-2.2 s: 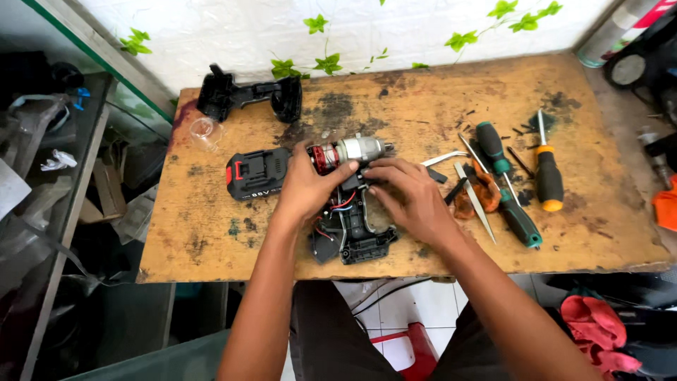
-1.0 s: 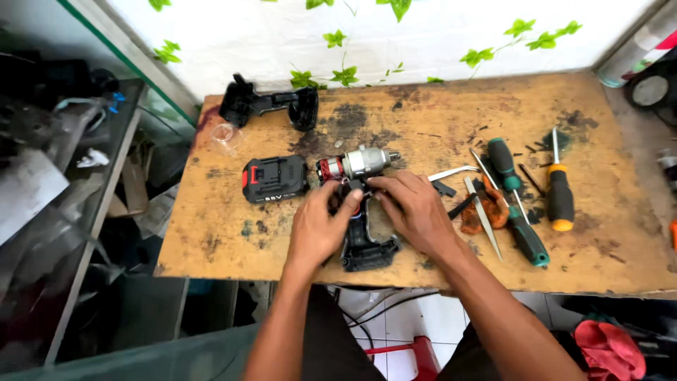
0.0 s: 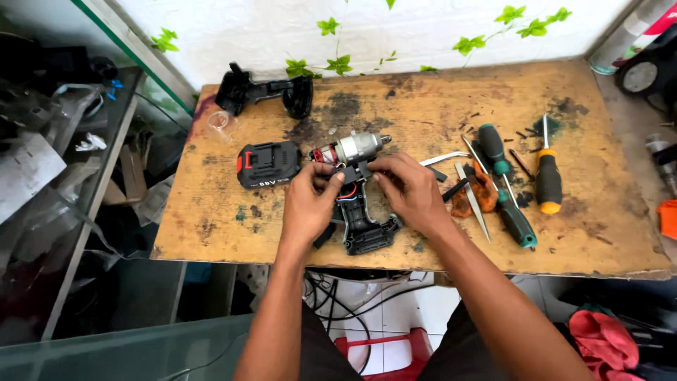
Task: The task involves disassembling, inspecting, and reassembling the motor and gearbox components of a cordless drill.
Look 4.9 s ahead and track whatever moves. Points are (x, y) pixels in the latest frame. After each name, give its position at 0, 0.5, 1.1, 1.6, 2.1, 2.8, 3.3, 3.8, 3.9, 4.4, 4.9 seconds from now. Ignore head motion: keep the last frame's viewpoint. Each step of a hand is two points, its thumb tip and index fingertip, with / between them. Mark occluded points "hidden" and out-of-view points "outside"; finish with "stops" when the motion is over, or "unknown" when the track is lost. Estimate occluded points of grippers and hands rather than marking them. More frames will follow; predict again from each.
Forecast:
left hand: (339, 175)/(334, 172) (337, 188)/(335, 175) (329, 196)/(336, 169) (345, 207)/(344, 195) (350, 191)/(347, 173) (343, 209)/(338, 197) (349, 204)/(347, 200) (346, 213)/(348, 201) (354, 208)/(354, 199) (347, 194)/(344, 209) (334, 200)/(338, 193)
right hand: (377, 175)/(368, 167) (375, 181)/(367, 164) (383, 170)/(377, 171) (379, 175)/(373, 157) (380, 176)/(377, 156) (377, 177)/(375, 160) (378, 180)/(376, 155) (377, 180)/(375, 155) (377, 180)/(375, 154) stops

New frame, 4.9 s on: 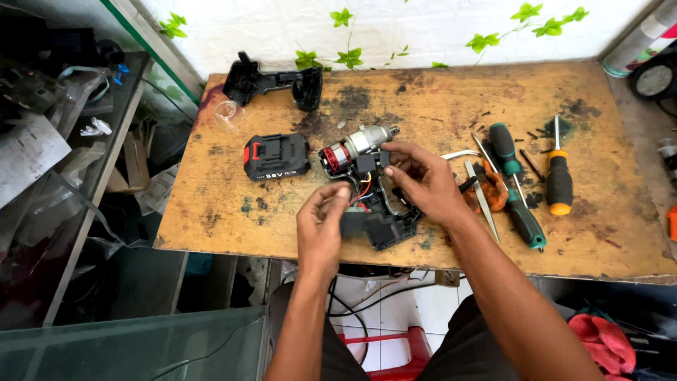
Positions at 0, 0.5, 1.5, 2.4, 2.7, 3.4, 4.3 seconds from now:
left hand: (344, 192)/(347, 185) (371, 195)/(372, 202) (366, 193)/(355, 161) (359, 176)/(361, 167) (357, 176)/(357, 165) (342, 180)/(335, 172) (342, 164)/(334, 150)
right hand: (391, 171)/(388, 145) (384, 172)/(381, 146) (382, 175)/(374, 153) (387, 169)/(377, 159) (385, 173)/(380, 165) stops

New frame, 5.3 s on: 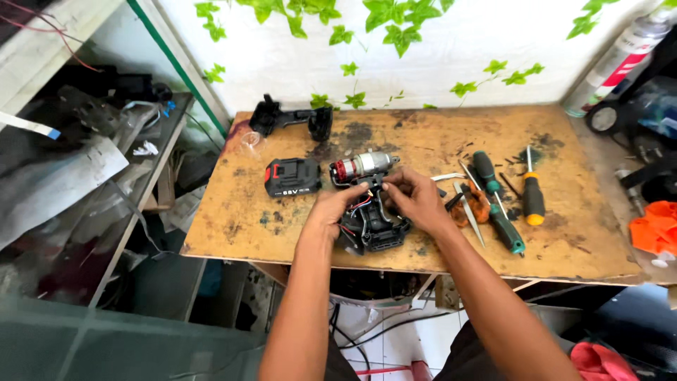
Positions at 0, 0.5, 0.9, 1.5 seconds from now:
opened cordless drill with exposed motor and wiring: (368, 197) (365, 191) (363, 177) (354, 170)
left hand: (379, 183)/(370, 191) (377, 185)/(368, 180) (364, 171)/(352, 158) (365, 174)/(347, 142)
right hand: (387, 188)/(384, 180) (386, 187)/(382, 181) (398, 172)/(398, 165) (403, 171)/(397, 167)

